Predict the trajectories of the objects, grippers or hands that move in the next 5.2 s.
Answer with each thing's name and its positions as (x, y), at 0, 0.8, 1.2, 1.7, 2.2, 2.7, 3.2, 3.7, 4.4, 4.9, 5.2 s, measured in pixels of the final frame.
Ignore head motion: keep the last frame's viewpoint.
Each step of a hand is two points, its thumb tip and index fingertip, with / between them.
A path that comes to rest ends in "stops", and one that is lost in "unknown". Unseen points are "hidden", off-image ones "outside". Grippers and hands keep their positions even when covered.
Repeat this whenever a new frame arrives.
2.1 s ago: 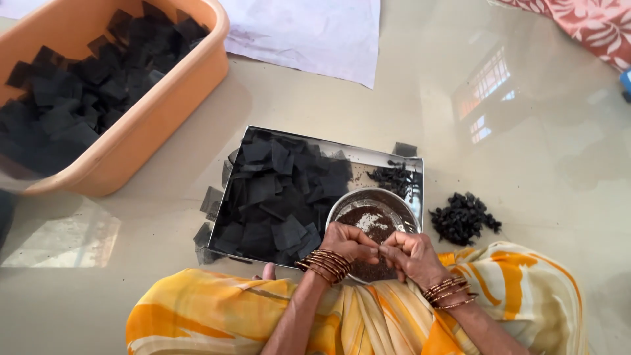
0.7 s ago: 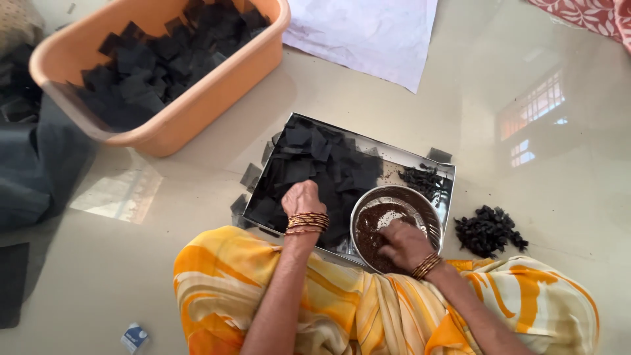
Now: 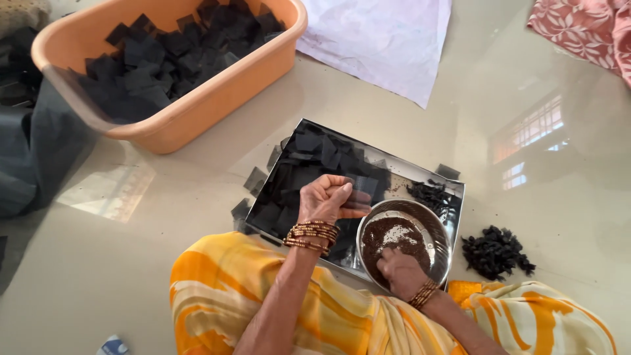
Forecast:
small black mesh fabric square: (361, 191) (390, 223) (384, 221) (388, 222) (390, 229) (394, 232) (393, 236) (397, 233) stops
left hand: (347, 183)/(349, 184) (380, 213)/(380, 216) (373, 213)/(374, 205) (381, 216)/(383, 212) (388, 234)/(391, 231) (387, 228)/(391, 224) (386, 223)/(388, 228) (385, 224)/(391, 223) (390, 228)/(392, 225) stops
right hand: (393, 273)/(387, 268) (406, 222)/(404, 220) (391, 260)/(394, 253) (407, 241)/(409, 246) (398, 231)/(397, 229) (405, 234)/(400, 234) (404, 233)/(402, 233) (412, 235)/(407, 228) (398, 233)/(395, 228) stops

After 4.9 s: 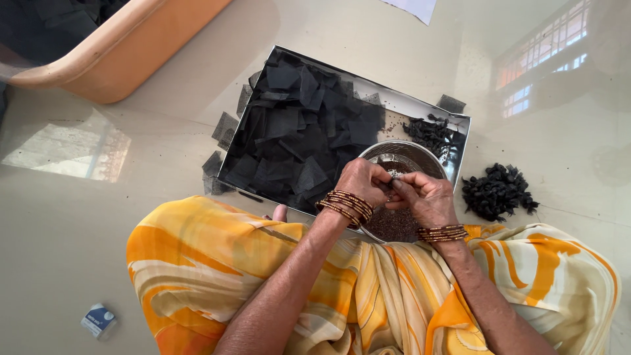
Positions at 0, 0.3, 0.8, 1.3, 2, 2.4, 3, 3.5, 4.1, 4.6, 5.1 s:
small black mesh fabric square: (389, 185) (387, 184) (383, 185) (384, 185) (386, 185) (393, 186) (397, 194) (406, 193) (399, 204) (406, 216) (421, 213)
left hand: (386, 191)/(388, 178) (384, 185)/(386, 176) (377, 189)/(375, 183) (381, 188)/(374, 183) (381, 180)/(381, 180) (388, 183)/(388, 182) (395, 192)/(393, 190) (399, 187)/(397, 184) (399, 202)/(395, 198) (398, 216)/(401, 213) (401, 226)/(413, 217)
right hand: (396, 183)/(391, 181) (392, 187)/(389, 182) (388, 192)/(386, 184) (384, 200)/(382, 186) (389, 186)/(388, 178) (396, 189)/(395, 182) (404, 201)/(395, 189) (407, 189)/(402, 185) (424, 219)/(397, 195) (423, 232)/(409, 215) (424, 215)/(426, 225)

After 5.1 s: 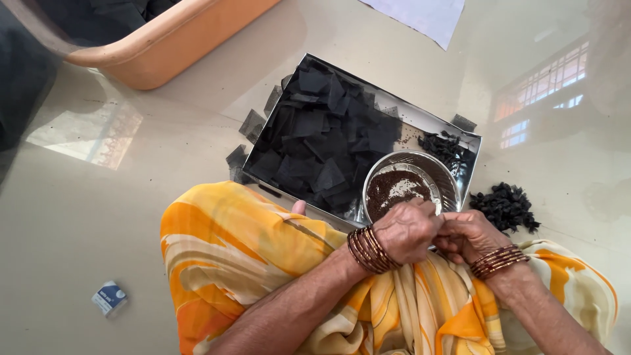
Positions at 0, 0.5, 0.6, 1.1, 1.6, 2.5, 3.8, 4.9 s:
small black mesh fabric square: (438, 223) (427, 208) (431, 209) (438, 224) (427, 215) (433, 215) (436, 208) (433, 237)
left hand: (418, 234)/(430, 226) (423, 205)/(419, 206) (424, 206)/(419, 207) (427, 228)/(431, 231) (423, 214)/(423, 213) (422, 210)/(421, 214) (428, 203)/(429, 206) (428, 230)/(428, 224)
right hand: (440, 225)/(442, 235) (448, 234)/(431, 205) (449, 237)/(432, 207) (441, 225)/(437, 233) (449, 235)/(434, 207) (440, 230)/(441, 207) (449, 228)/(449, 202) (449, 238)/(445, 233)

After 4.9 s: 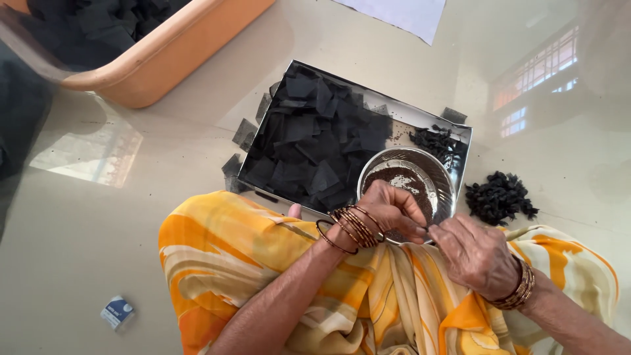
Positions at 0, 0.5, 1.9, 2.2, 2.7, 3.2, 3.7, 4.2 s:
small black mesh fabric square: (427, 233) (433, 220) hidden hidden hidden hidden hidden hidden
small black mesh fabric square: hidden hidden hidden hidden (369, 151) (384, 167) (395, 178) (403, 174)
left hand: (422, 226)/(421, 220) (421, 225)/(425, 224) (331, 195)/(328, 189) (337, 187)/(337, 181) (352, 157)/(351, 149) (366, 158)/(369, 148) (374, 177)/(376, 170) (393, 169)/(385, 176)
right hand: (444, 233)/(439, 228) (439, 219)/(438, 224) (420, 133)/(424, 144) (410, 133)/(420, 142) (391, 194)/(397, 192) (388, 219)/(385, 207) (416, 169)/(409, 167) (406, 180)/(409, 169)

